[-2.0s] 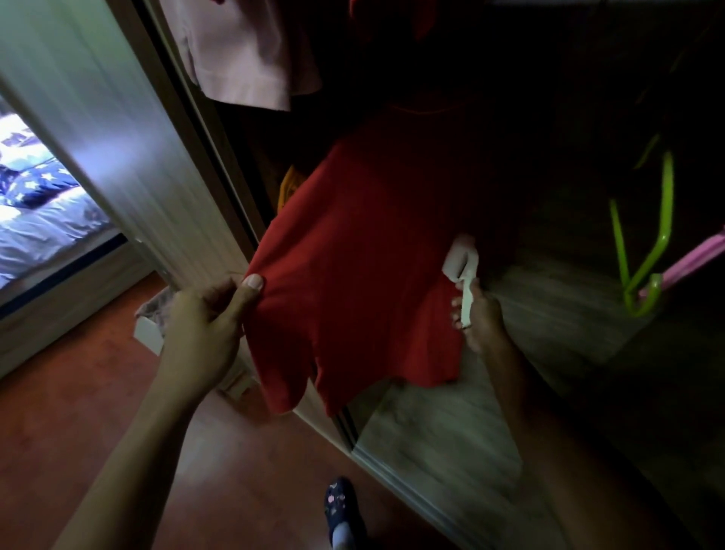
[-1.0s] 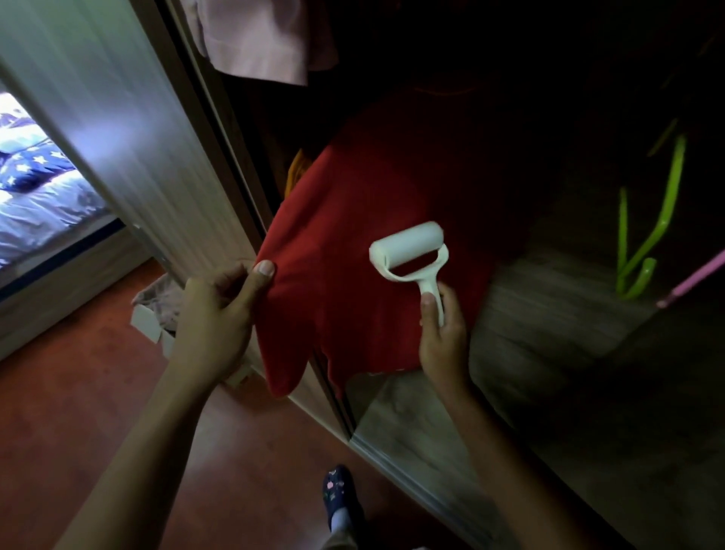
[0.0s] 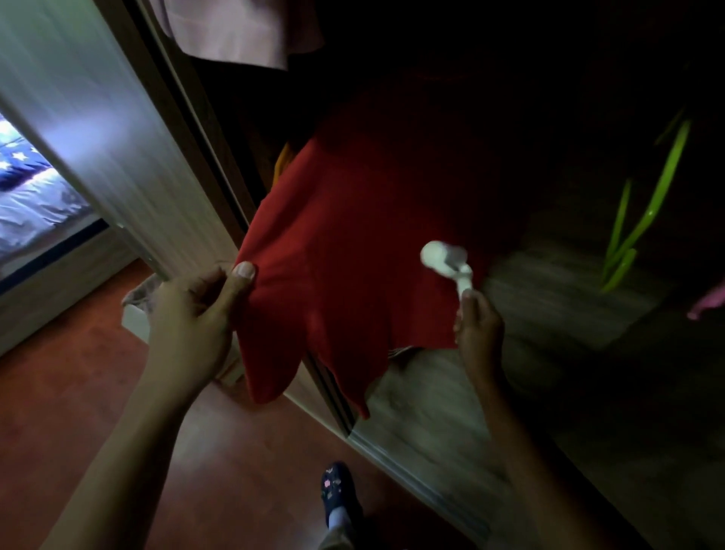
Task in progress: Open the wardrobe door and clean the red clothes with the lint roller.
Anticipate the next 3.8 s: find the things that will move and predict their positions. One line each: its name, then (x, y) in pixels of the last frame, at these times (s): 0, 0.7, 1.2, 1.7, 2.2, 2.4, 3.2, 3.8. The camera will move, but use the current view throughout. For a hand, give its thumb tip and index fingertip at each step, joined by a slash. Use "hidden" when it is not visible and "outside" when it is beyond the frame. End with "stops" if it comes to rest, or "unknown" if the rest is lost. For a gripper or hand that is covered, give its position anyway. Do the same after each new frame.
white lint roller: (450, 264) (392, 365) (452, 198) (368, 335) (417, 163) (362, 253) (358, 336) (390, 253)
plain red T-shirt: (368, 232) (361, 234) (372, 241) (398, 242) (383, 272) (419, 234) (400, 246) (395, 233)
left hand: (249, 266)/(260, 295) (241, 261)/(252, 293) (259, 272)/(273, 295) (283, 280)/(289, 315) (306, 296)/(305, 335) (301, 294)/(308, 328) (286, 288)/(300, 321) (310, 302)/(320, 331)
right hand: (464, 294)/(453, 303) (405, 381)/(402, 384) (457, 234)/(447, 234) (385, 353)/(378, 346) (437, 220)/(426, 211) (388, 291)/(380, 289) (405, 343)/(392, 358) (409, 293)/(403, 281)

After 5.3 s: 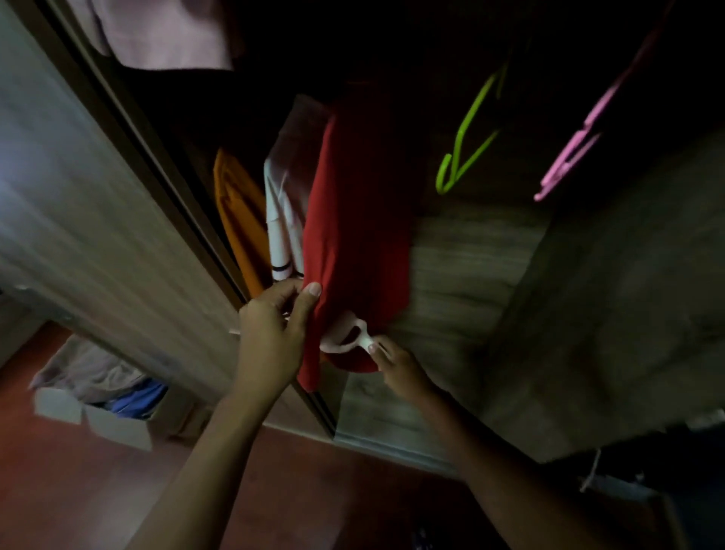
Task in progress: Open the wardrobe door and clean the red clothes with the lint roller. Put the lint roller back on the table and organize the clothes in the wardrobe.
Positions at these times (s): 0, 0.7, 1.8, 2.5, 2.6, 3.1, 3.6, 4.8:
white lint roller: (347, 336) outside outside outside outside outside hidden hidden
plain red T-shirt: (357, 227) (412, 293) stops
left hand: (315, 282)/(318, 307) (665, 512)/(650, 468) outside outside outside outside unknown
right hand: (373, 343)/(366, 348) outside outside outside outside outside unknown

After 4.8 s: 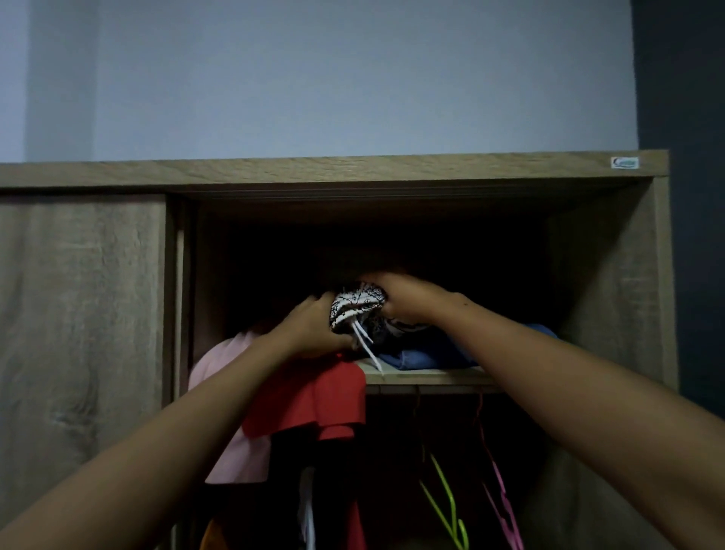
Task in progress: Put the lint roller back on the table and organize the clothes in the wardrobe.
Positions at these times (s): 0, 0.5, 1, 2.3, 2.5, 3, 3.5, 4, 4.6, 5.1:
black-and-white patterned shorts: (359, 308) (447, 281) (479, 298) (484, 316) stops
red polo shirt with white trim: (312, 397) (312, 397) (312, 397) (321, 389) (319, 384) (328, 469) (342, 465) (298, 503) outside outside
left hand: (352, 341)/(336, 297) (416, 298)/(416, 256) (450, 302)/(457, 276) (319, 337)/(312, 327) (331, 311)/(328, 309) (360, 410)/(362, 396) (317, 324)/(316, 366) (355, 444)/(371, 415) (258, 455)/(290, 379) (309, 419)/(338, 414)
right hand: (375, 308)/(354, 285) (465, 272)/(438, 241) (502, 313)/(488, 288) (387, 323)/(400, 327) (384, 308)/(399, 319) (337, 349)/(366, 341) (352, 384)/(345, 354) (368, 368)/(373, 374) (378, 400)/(366, 412) (356, 445)/(355, 437)

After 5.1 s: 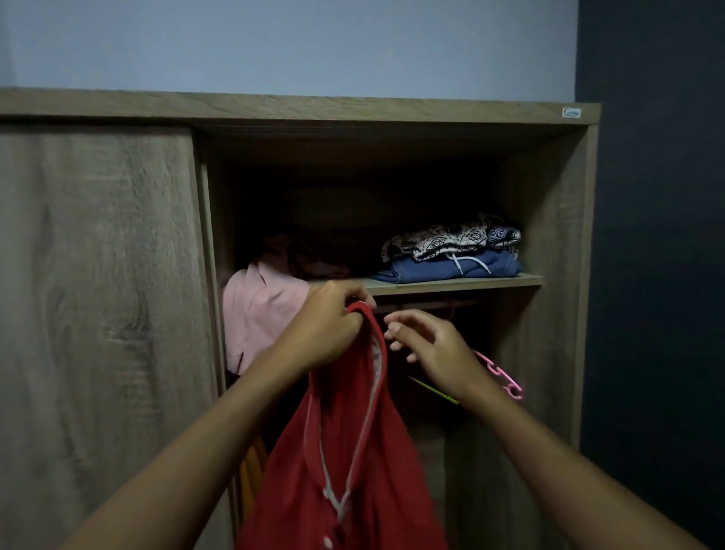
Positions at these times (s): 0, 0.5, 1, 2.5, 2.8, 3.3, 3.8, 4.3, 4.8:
red polo shirt with white trim: (343, 454) (355, 441) (363, 452) (391, 503) outside outside outside outside outside
green plastic hanger: (436, 391) (436, 391) (436, 391) (441, 380) (456, 411) (494, 372) (446, 340) (446, 402) (444, 376)
left hand: (352, 311)/(373, 306) (317, 325)/(334, 327) (355, 333)/(352, 361) (379, 380)/(380, 403) (381, 376)/(378, 395) (392, 360)/(372, 385) (380, 365)/(406, 362) (273, 386)/(238, 394) (247, 385)/(207, 394)
right hand: (389, 324)/(384, 322) (416, 330)/(420, 348) (419, 354)/(422, 367) (472, 422)/(481, 431) (480, 429)/(478, 437) (538, 390)/(497, 404) (480, 395)/(466, 399) (488, 425)/(507, 435) (485, 397)/(503, 401)

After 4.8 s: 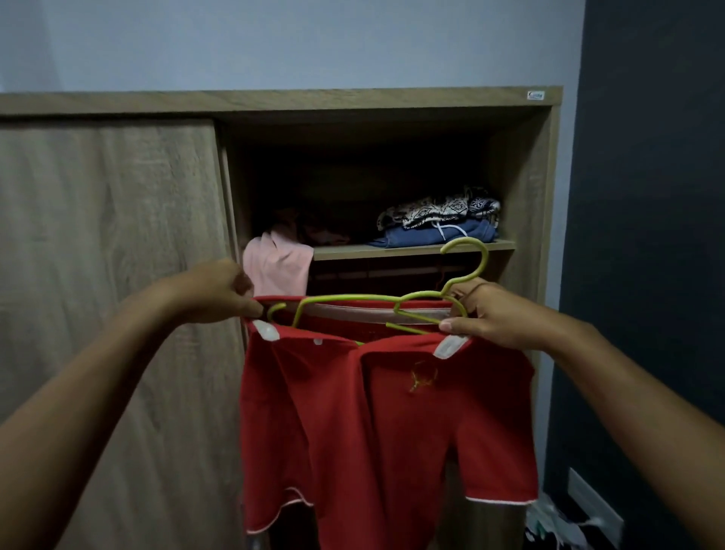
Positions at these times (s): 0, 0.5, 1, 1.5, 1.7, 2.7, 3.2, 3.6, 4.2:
red polo shirt with white trim: (379, 420) (388, 430) (385, 440) (364, 425) (365, 422) (388, 438) (389, 448) (488, 471) (444, 391)
green plastic hanger: (408, 312) (400, 311) (396, 326) (386, 307) (387, 307) (385, 318) (378, 328) (423, 380) (408, 299)
left hand: (264, 313)/(237, 317) (318, 287)/(313, 319) (324, 275)/(333, 329) (286, 252)/(282, 303) (282, 250)/(290, 302) (348, 307)/(332, 319) (342, 322)/(316, 343) (354, 329)/(341, 344) (375, 313)/(360, 314)
right hand: (437, 326)/(449, 329) (405, 299)/(408, 283) (403, 222)/(416, 250) (419, 212)/(429, 247) (419, 214)/(429, 249) (386, 228)/(388, 252) (443, 323)/(468, 341) (456, 360)/(481, 374) (424, 313)/(427, 332)

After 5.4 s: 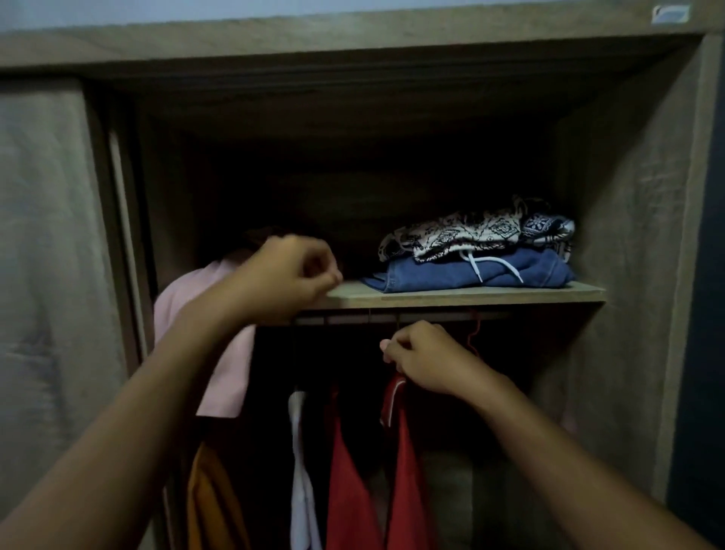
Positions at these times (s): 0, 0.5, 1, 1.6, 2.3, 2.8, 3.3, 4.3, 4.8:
red polo shirt with white trim: (406, 476) (386, 473) (386, 473) hidden hidden hidden hidden hidden hidden
pink collared shirt: (210, 335) (223, 340) (239, 379) (271, 473) outside hidden hidden outside hidden
left hand: (334, 277)/(335, 280) (266, 272)/(241, 269) (288, 341)/(276, 322) (155, 381)/(169, 343) outside/(129, 362) (128, 527)/(211, 484) (177, 402)/(230, 422) (47, 444)/(125, 398) outside
right hand: (382, 338)/(391, 365) (328, 261)/(341, 289) (284, 226)/(329, 219) (291, 302)/(270, 269) (316, 392)/(279, 345) (306, 482)/(280, 448) (317, 538)/(326, 492) (441, 464)/(411, 470) (310, 461)/(314, 497)

